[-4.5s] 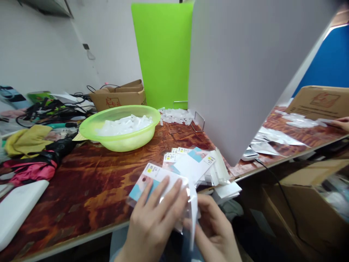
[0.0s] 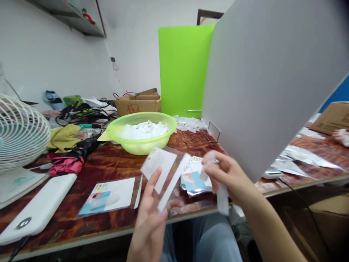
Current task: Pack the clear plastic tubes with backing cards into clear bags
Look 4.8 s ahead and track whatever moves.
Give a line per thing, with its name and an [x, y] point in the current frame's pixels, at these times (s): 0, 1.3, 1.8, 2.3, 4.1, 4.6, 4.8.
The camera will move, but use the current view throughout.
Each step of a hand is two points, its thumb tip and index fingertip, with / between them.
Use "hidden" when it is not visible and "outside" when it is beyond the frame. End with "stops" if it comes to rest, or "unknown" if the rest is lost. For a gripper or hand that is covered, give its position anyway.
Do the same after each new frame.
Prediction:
clear bag with backing card: [164, 173] [169, 190] [169, 191] [155, 193] [117, 189] stops
clear plastic tube: [208, 164] [176, 219] [162, 214] [146, 210] hidden hidden hidden
clear plastic tube: [222, 198] hidden hidden hidden hidden [225, 221] [232, 227]
left hand: [162, 204]/[157, 171] [171, 201]/[169, 197] [165, 198]/[162, 189] [162, 207]/[160, 195] [175, 195]/[169, 186] [178, 193]/[170, 190] [171, 199]/[165, 189]
right hand: [201, 167]/[203, 167] [181, 232]/[181, 223] [199, 193]/[187, 200] [161, 225]/[157, 215] unknown

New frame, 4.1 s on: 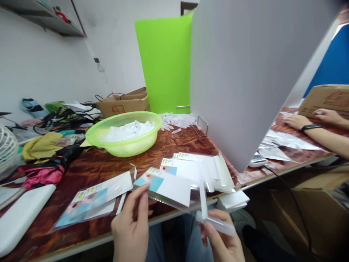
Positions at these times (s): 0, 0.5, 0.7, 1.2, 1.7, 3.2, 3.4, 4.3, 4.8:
clear bag with backing card: [166, 188] [167, 184] [162, 187] [174, 190] [170, 193] [114, 187] stops
clear bag with backing card: hidden hidden hidden hidden hidden hidden [127, 187] [139, 196] [140, 195]
clear plastic tube: hidden [204, 215] [208, 221] [184, 221] [162, 216] hidden hidden hidden hidden
clear plastic tube: hidden hidden hidden hidden hidden hidden hidden [187, 197] [177, 207]
left hand: [152, 196]/[147, 186] [152, 193]/[148, 190] [147, 200]/[145, 190] [169, 208]/[141, 185] [173, 216]/[137, 205] unknown

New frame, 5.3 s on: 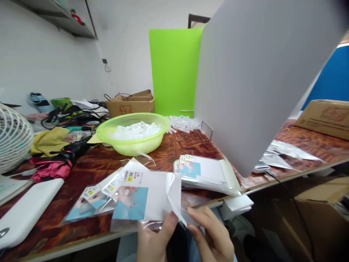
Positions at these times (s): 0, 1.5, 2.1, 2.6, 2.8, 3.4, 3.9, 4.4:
clear bag with backing card: [146, 198] [164, 205] [172, 208] [171, 211] [164, 210] [165, 198] [171, 202] [178, 205]
clear plastic tube: [188, 218] [205, 213] [214, 221] [213, 221] [204, 225] [197, 222] [197, 218] [180, 225]
right hand: [193, 222]/[190, 210] [198, 223]/[198, 207] [212, 222]/[206, 226] [223, 217]/[219, 240] [213, 230]/[206, 236] [199, 219]/[190, 227] [214, 224]/[202, 211] [192, 233]/[187, 228]

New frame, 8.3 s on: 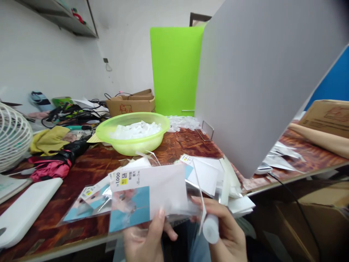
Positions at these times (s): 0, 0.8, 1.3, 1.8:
clear bag with backing card: [150, 198] [170, 198] [161, 198] [127, 177]
clear plastic tube: [183, 209] [172, 211] hidden hidden
clear plastic tube: [211, 228] [220, 231] [223, 237] [207, 207]
left hand: [161, 204]/[146, 195] [174, 203]/[164, 193] [163, 205]/[160, 200] [123, 186]/[130, 178]
right hand: [204, 217]/[203, 211] [185, 214]/[187, 216] [192, 208]/[188, 207] [214, 196]/[202, 182]

